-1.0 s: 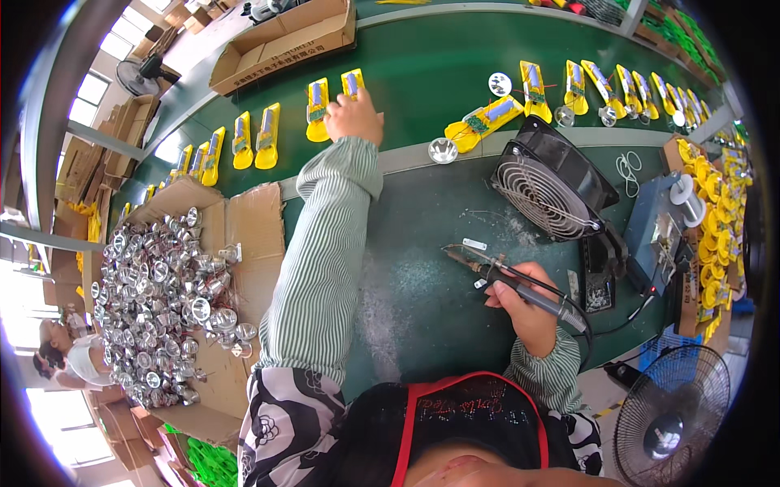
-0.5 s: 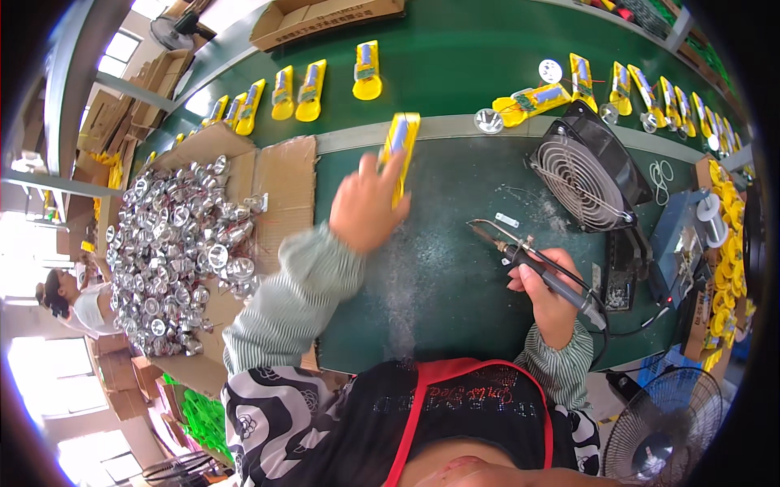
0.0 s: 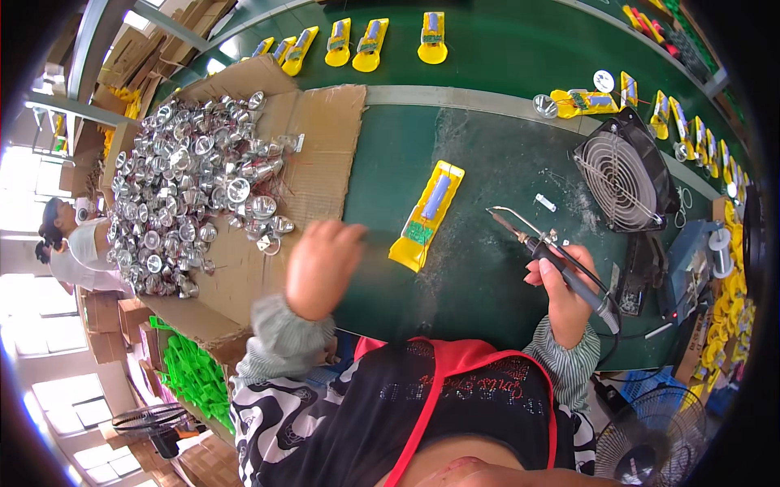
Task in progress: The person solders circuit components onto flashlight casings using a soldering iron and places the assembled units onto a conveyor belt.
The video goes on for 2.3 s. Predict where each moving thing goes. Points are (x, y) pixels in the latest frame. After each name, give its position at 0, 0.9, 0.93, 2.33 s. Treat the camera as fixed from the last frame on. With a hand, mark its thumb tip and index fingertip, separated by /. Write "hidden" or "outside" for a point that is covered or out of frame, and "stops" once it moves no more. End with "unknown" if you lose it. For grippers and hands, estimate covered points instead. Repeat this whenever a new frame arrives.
grey soldering iron: (557, 264) (532, 272) (532, 272) (502, 268)
left hand: (366, 255)/(365, 233) (363, 215)/(363, 203) (363, 215)/(363, 203) (405, 245)/(401, 243)
right hand: (544, 262)/(549, 252) (512, 270)/(518, 261) (511, 269)/(517, 261) (478, 268)/(482, 258)

